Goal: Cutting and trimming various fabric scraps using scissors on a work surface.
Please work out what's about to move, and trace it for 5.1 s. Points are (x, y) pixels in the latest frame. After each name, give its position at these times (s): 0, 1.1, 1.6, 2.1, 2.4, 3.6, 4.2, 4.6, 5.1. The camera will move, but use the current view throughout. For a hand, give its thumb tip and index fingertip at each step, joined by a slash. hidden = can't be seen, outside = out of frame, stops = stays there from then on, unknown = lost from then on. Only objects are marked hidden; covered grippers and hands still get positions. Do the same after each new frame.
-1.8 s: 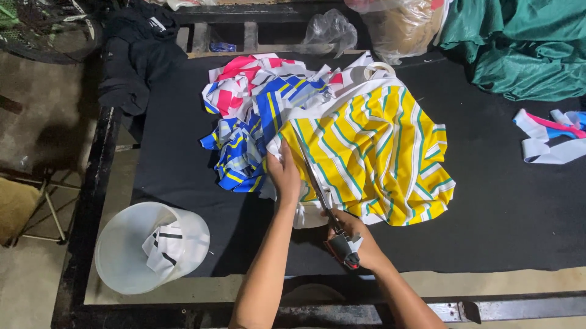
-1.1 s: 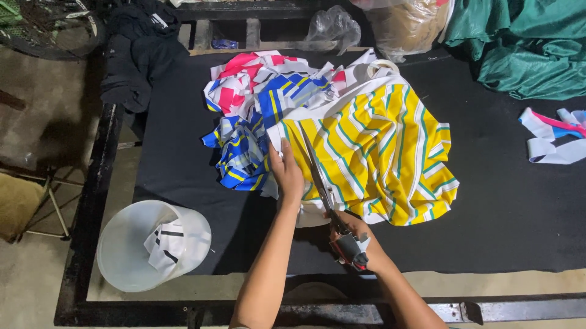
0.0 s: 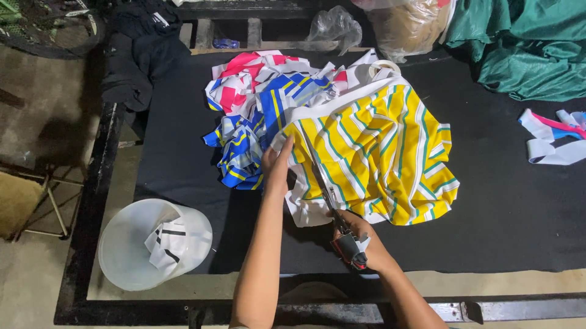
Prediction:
large tailor's scissors: (330, 207) (328, 204) (327, 204) (326, 195) (324, 194) (323, 194) (325, 197) stops

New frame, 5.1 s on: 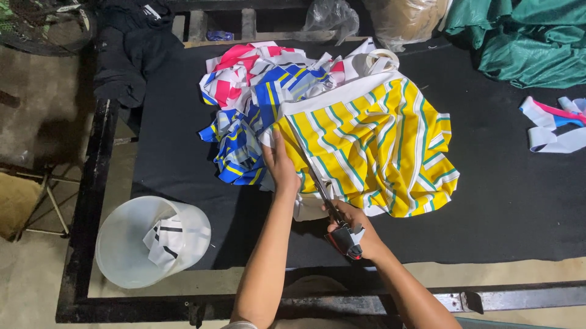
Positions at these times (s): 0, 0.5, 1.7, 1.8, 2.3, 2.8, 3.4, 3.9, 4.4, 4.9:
large tailor's scissors: (324, 195) (324, 195) (324, 196) (324, 196) (325, 195) (328, 192) (326, 192) (320, 182) (319, 176) (320, 175)
left hand: (276, 129)/(272, 126) (277, 129)/(272, 126) (278, 128)/(272, 126) (278, 128)/(273, 125) (280, 128)/(273, 125) (284, 124)/(278, 126) (280, 124)/(277, 128) (285, 121)/(269, 136) (284, 121)/(280, 125) (292, 124)/(285, 126)
right hand: (323, 220)/(325, 217) (323, 223)/(321, 214) (323, 221)/(322, 212) (324, 222)/(322, 213) (324, 222)/(321, 216) (326, 220)/(324, 215) (326, 224)/(323, 222) (328, 214)/(325, 217) (321, 209)/(320, 207) (318, 208)/(321, 204)

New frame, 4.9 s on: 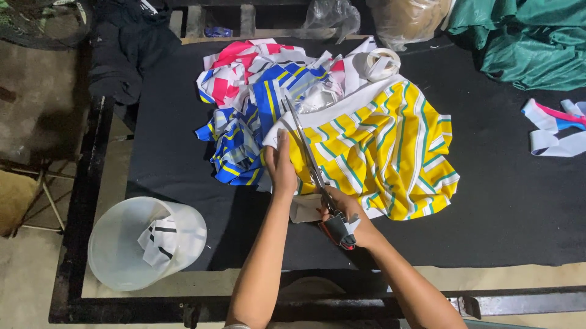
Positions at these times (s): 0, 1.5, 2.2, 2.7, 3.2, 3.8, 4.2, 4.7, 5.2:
large tailor's scissors: (318, 178) (318, 179) (319, 179) (319, 180) (321, 178) (325, 179) (331, 177) (332, 174) (334, 172)
yellow striped fabric: (373, 150) (375, 150) (374, 151) (373, 151) (374, 150) (377, 152) (384, 153) stops
left hand: (289, 126)/(282, 127) (284, 125)/(278, 125) (283, 126)/(279, 126) (284, 128)/(280, 127) (286, 128)/(283, 127) (291, 130)/(288, 126) (306, 135)/(299, 131) (310, 137)/(307, 132) (311, 138)/(306, 132)
right hand: (315, 213)/(318, 207) (316, 213)/(316, 200) (318, 211)/(316, 198) (318, 210)/(317, 196) (320, 210)/(319, 196) (328, 219)/(322, 201) (334, 215)/(327, 199) (332, 209)/(327, 195) (327, 204)/(326, 191)

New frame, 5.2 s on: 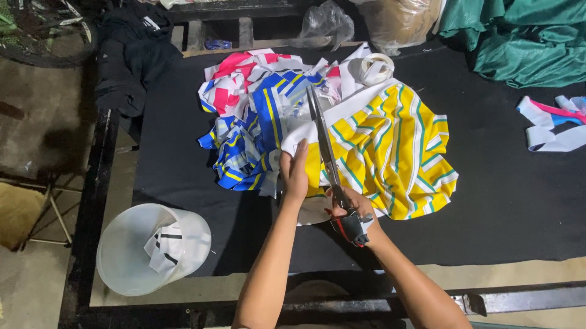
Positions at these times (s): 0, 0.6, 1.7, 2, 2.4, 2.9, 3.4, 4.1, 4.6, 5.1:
large tailor's scissors: (333, 174) (325, 194) (328, 204) stops
yellow, green and white fabric strip: hidden hidden (365, 160) (415, 142) (441, 156) (345, 156) (349, 160) (359, 164) (378, 150) (292, 45)
left hand: (309, 141)/(304, 135) (301, 138)/(295, 134) (344, 163)/(349, 172) (359, 196)/(347, 177) (362, 193)/(353, 193) (343, 165)/(328, 138) (344, 168)/(333, 130) (342, 162)/(344, 147) (364, 208)/(347, 161) (285, 138)/(283, 131)
right hand: (328, 205)/(326, 192) (343, 217)/(334, 191) (392, 146)/(393, 161) (472, 132)/(466, 135) (461, 141)/(454, 137) (359, 165)/(364, 156) (356, 155)/(348, 134) (351, 167)/(357, 130) (403, 144)/(428, 105) (328, 13)/outside

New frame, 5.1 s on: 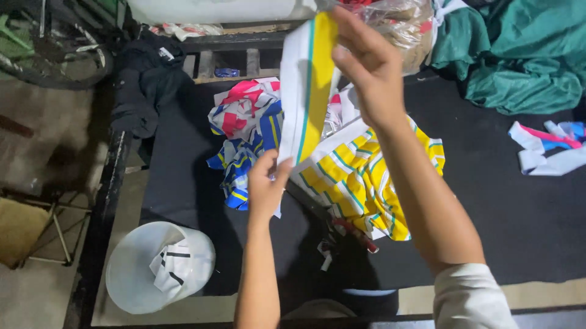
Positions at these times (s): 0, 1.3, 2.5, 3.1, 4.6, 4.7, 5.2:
large tailor's scissors: (327, 218) (327, 218) (326, 207) (363, 185) (411, 174) (411, 176) (398, 182)
yellow striped fabric: (371, 178) (371, 178) (371, 178) (371, 178) (351, 171) (349, 174) (355, 179)
yellow, green and white fabric strip: (307, 87) (269, 131) (252, 168) stops
blue patterned fabric scraps: (251, 160) (251, 160) (250, 142) (251, 146) (239, 144) stops
left hand: (292, 161)/(289, 154) (242, 163)/(237, 163) (266, 144)/(245, 140) (244, 164)/(226, 157) (291, 185)/(295, 187) (272, 181)/(272, 181) (287, 178)/(295, 172)
right hand: (335, 56)/(339, 15) (300, 99)/(306, 95) (339, 223)/(344, 222) (370, 209)/(366, 218) (385, 201)/(394, 202) (389, 200)/(395, 202) (386, 198)/(391, 199)

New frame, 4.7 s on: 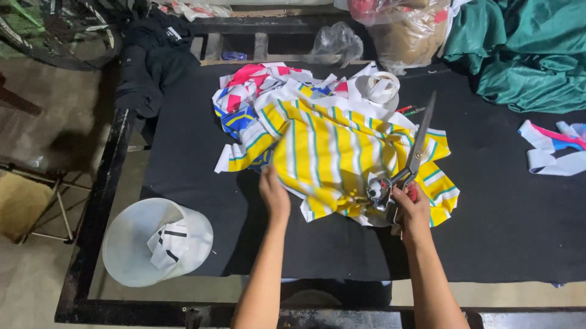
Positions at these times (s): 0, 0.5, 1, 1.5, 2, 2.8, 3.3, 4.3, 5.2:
large tailor's scissors: (414, 163) (401, 169) (407, 166) stops
left hand: (273, 163)/(273, 164) (287, 159)/(296, 154) (329, 191)/(324, 191) (311, 168)/(317, 169) (309, 165)/(312, 163) (327, 181)/(325, 172) (368, 236)/(356, 189) (320, 169)/(314, 150) (331, 190)/(318, 151)
right hand: (390, 186)/(396, 189) (387, 185)/(392, 187) (408, 183)/(411, 182) (330, 216)/(343, 195) (370, 198)/(369, 193) (362, 196)/(355, 199) (370, 188)/(370, 198) (364, 206)/(360, 192) (352, 204)/(356, 190)

